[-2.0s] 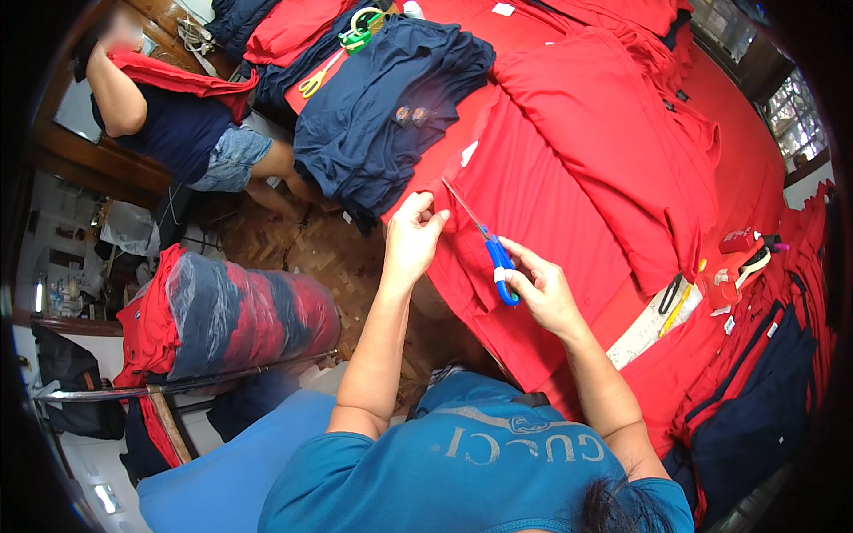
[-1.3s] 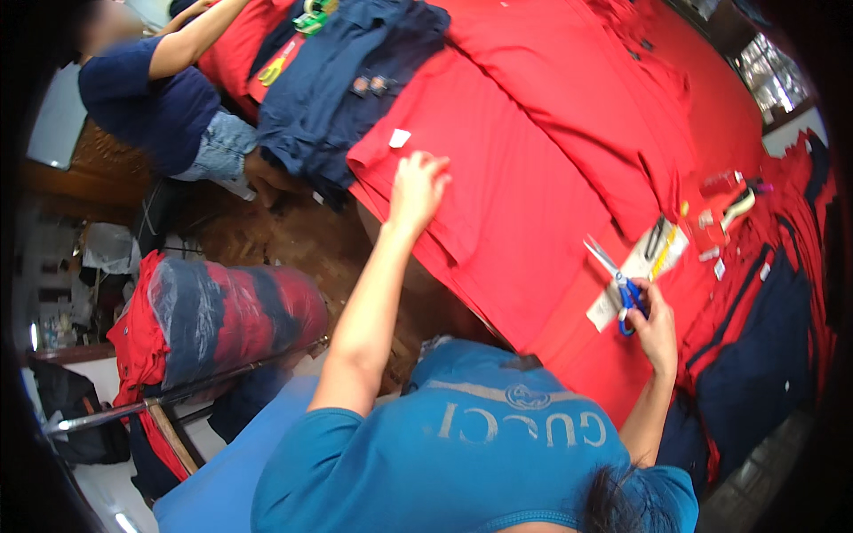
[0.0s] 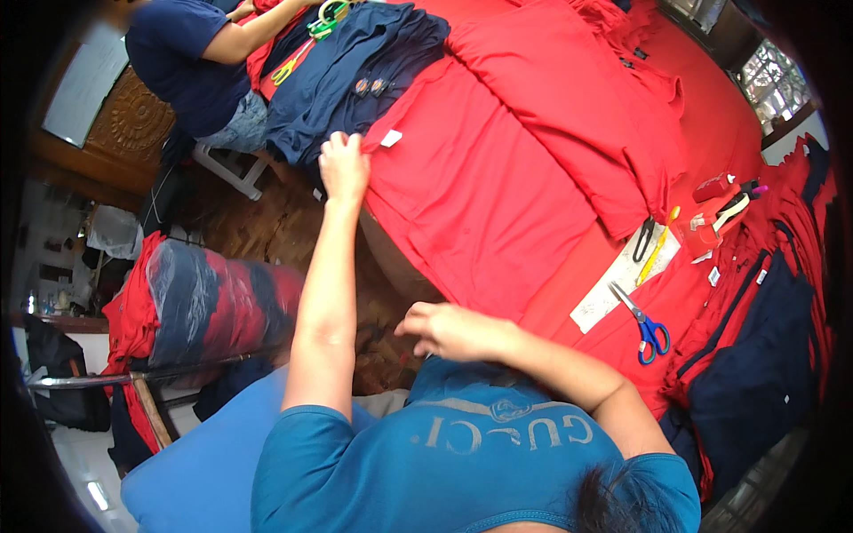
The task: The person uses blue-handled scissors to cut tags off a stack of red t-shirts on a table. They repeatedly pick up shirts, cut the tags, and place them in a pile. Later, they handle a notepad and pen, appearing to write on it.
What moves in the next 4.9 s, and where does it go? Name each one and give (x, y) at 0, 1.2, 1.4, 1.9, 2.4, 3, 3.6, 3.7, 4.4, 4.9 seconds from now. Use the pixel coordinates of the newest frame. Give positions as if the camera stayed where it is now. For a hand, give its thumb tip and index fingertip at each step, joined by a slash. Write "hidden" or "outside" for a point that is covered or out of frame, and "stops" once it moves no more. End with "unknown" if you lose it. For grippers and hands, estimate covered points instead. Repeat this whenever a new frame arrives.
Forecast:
red t-shirt: (473, 187) (578, 98) (575, 99) (545, 107) (565, 78) hidden hidden hidden hidden hidden
stack of red t-shirts: (580, 107) (580, 107) (572, 111) (544, 116) (564, 88) (556, 93) (552, 91) (552, 91) (558, 95) (582, 90)
left hand: (363, 151)/(353, 138) (506, 45)/(472, 36) (505, 79)/(487, 97) (483, 131)/(454, 117) (455, 88)/(410, 83) (475, 101)/(469, 116) (475, 113)/(466, 118) unknown
right hand: (432, 340)/(413, 325) (689, 179)/(691, 161) (669, 170)/(677, 160) (619, 145)/(650, 125) (639, 38)/(652, 28) (572, 200)/(575, 191) unknown

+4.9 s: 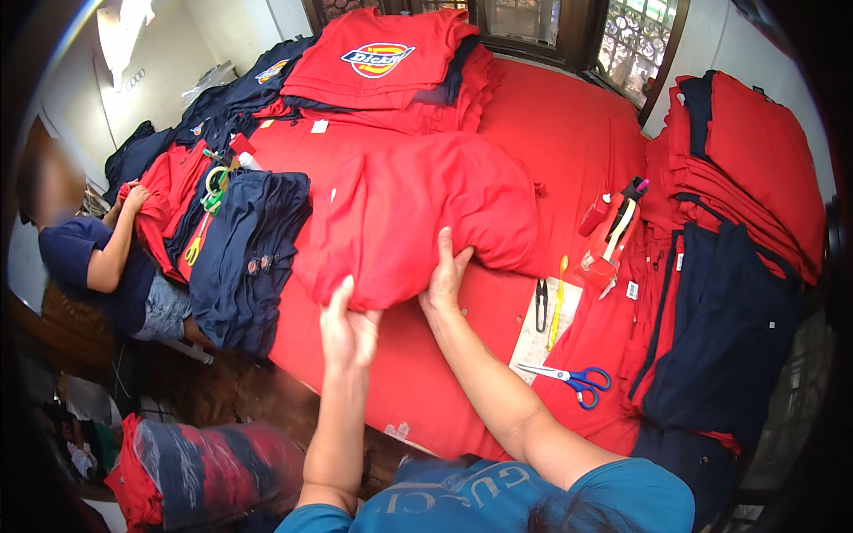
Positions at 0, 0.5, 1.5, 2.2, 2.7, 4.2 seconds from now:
stack of red t-shirts: (420, 213) (499, 99) (539, 128) stops
left hand: (348, 277)/(338, 255) (401, 266)/(397, 237) (377, 347)/(358, 327) (379, 369)/(366, 351) unknown
right hand: (450, 231)/(460, 234) (517, 47)/(531, 30) (536, 317)/(530, 297) (557, 342)/(555, 330) (573, 301)/(579, 268) (428, 396)/(419, 380)

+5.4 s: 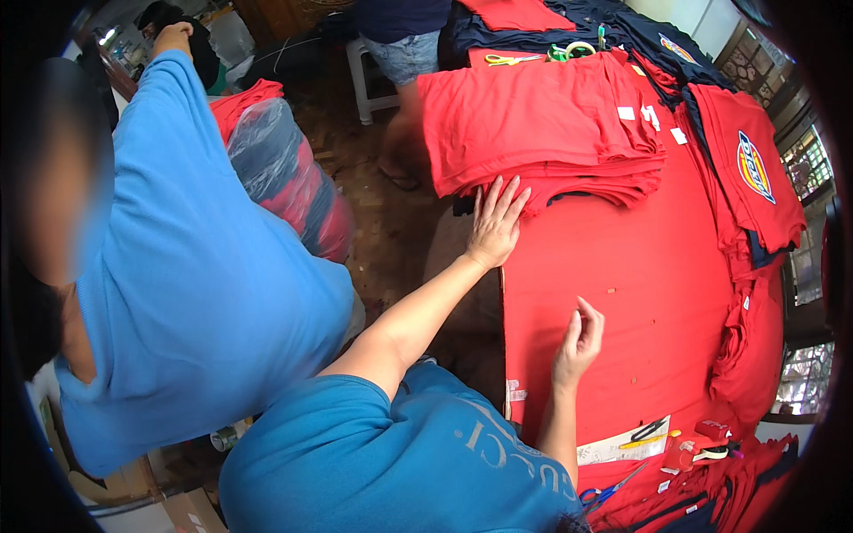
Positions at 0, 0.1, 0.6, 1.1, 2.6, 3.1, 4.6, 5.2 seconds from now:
stack of red t-shirts with white tags: (544, 131) (544, 131) (544, 131) (544, 131) (544, 131) (544, 131) (542, 137) (530, 145)
left hand: (515, 223)/(526, 189) (515, 224)/(527, 189) (510, 222)/(522, 187) (515, 224)/(524, 189) (514, 226)/(524, 192) (512, 224)/(525, 190) (556, 173)/(561, 160) (486, 73)/(472, 63)
right hand: (573, 316)/(574, 303) (555, 304)/(552, 295) (535, 303)/(532, 296) (539, 307)/(536, 298) (546, 300)/(544, 292) (545, 297)/(544, 287) (573, 362)/(574, 355) (569, 363)/(571, 355)

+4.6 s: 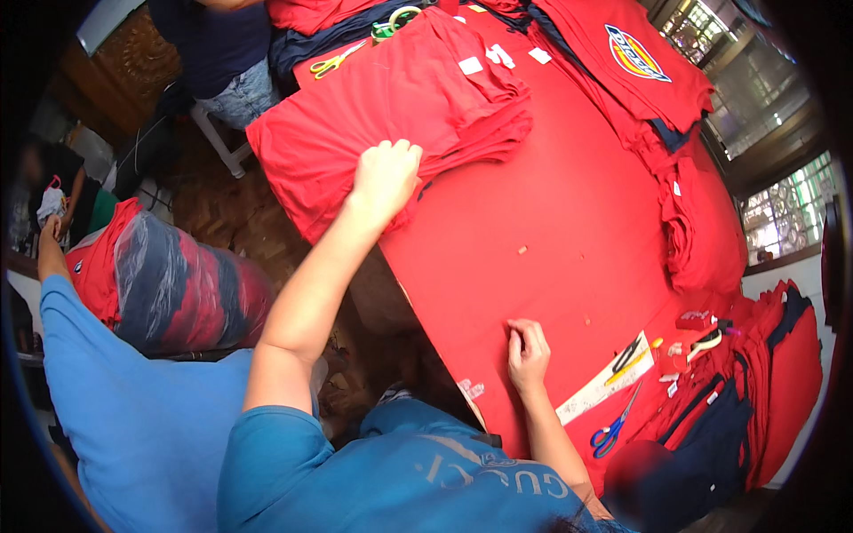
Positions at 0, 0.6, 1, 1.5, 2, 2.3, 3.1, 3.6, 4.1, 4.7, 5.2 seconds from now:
stack of red t-shirts with white tags: (389, 123) (388, 129) (470, 142) (504, 308) (526, 294) (575, 262) (530, 279) (523, 279) (542, 323) (548, 320) (540, 307)
left hand: (412, 159)/(413, 142) (307, 86)/(293, 82) (499, 247)/(520, 220) (438, 394)/(411, 389) (445, 363)/(443, 344) (485, 215)/(483, 169) (517, 345)/(526, 308) (471, 295)/(466, 278) (531, 370)/(535, 361) (519, 350)/(516, 317) (518, 382)/(526, 375)
right hand: (517, 333)/(515, 326) (513, 336)/(511, 328) (596, 282)/(576, 259) (653, 292)/(626, 278) (664, 272)/(679, 249) (648, 340)/(680, 321) (538, 371)/(555, 355) (530, 374)/(545, 353) (549, 369)/(554, 354) (552, 370)/(566, 360) (543, 383)/(554, 371)

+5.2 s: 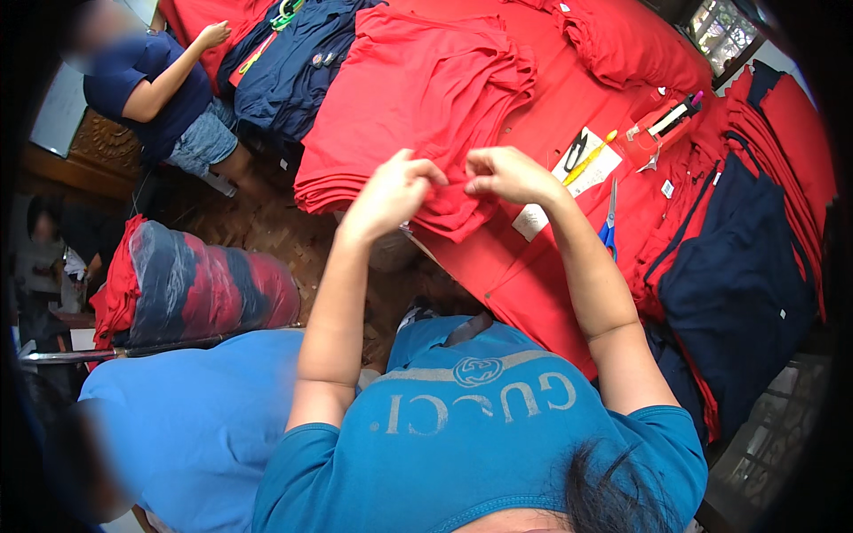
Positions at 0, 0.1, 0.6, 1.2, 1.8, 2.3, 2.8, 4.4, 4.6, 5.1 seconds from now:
left hand: (425, 179)/(435, 175) (450, 184)/(439, 177) (436, 178)/(410, 180) (405, 161)/(414, 156) (433, 180)/(435, 177) (436, 176)/(430, 166) (420, 174)/(421, 161) (421, 176)/(405, 169) (413, 164)/(395, 156) (420, 167)/(386, 151)
right hand: (468, 186)/(479, 176) (458, 170)/(471, 164) (466, 186)/(465, 160) (481, 160)/(484, 152) (480, 163)/(480, 165) (466, 170)/(469, 165) (479, 205)/(481, 188) (461, 180)/(460, 173) (440, 174)/(437, 157) (426, 153)/(429, 148)

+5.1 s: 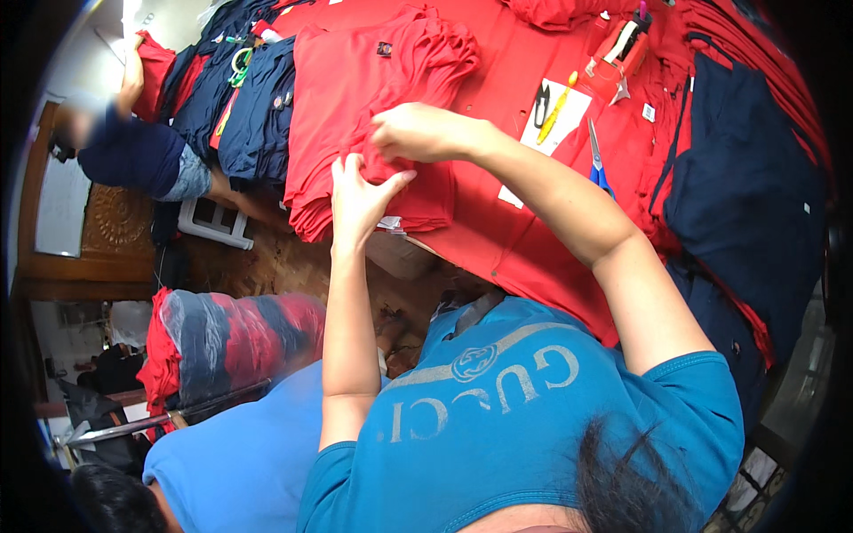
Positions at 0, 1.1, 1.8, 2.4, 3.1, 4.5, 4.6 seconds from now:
stack of red t-shirts with white tags: (377, 113) (358, 100) (377, 103) (385, 98) stops
blank white paper sheet: hidden hidden hidden hidden hidden (445, 127) (386, 133)
left hand: (393, 170)/(359, 165) (447, 204)/(425, 188) (392, 187)/(388, 171) (525, 177)/(511, 158) (498, 150)/(489, 154) (403, 117)/(398, 114) (344, 130)/(334, 119)
right hand: (392, 155)/(393, 149) (438, 245)/(425, 214) (444, 249)/(424, 218) (529, 122)/(530, 108) (530, 122)/(532, 108) (572, 178)/(566, 171) (599, 65)/(591, 56)

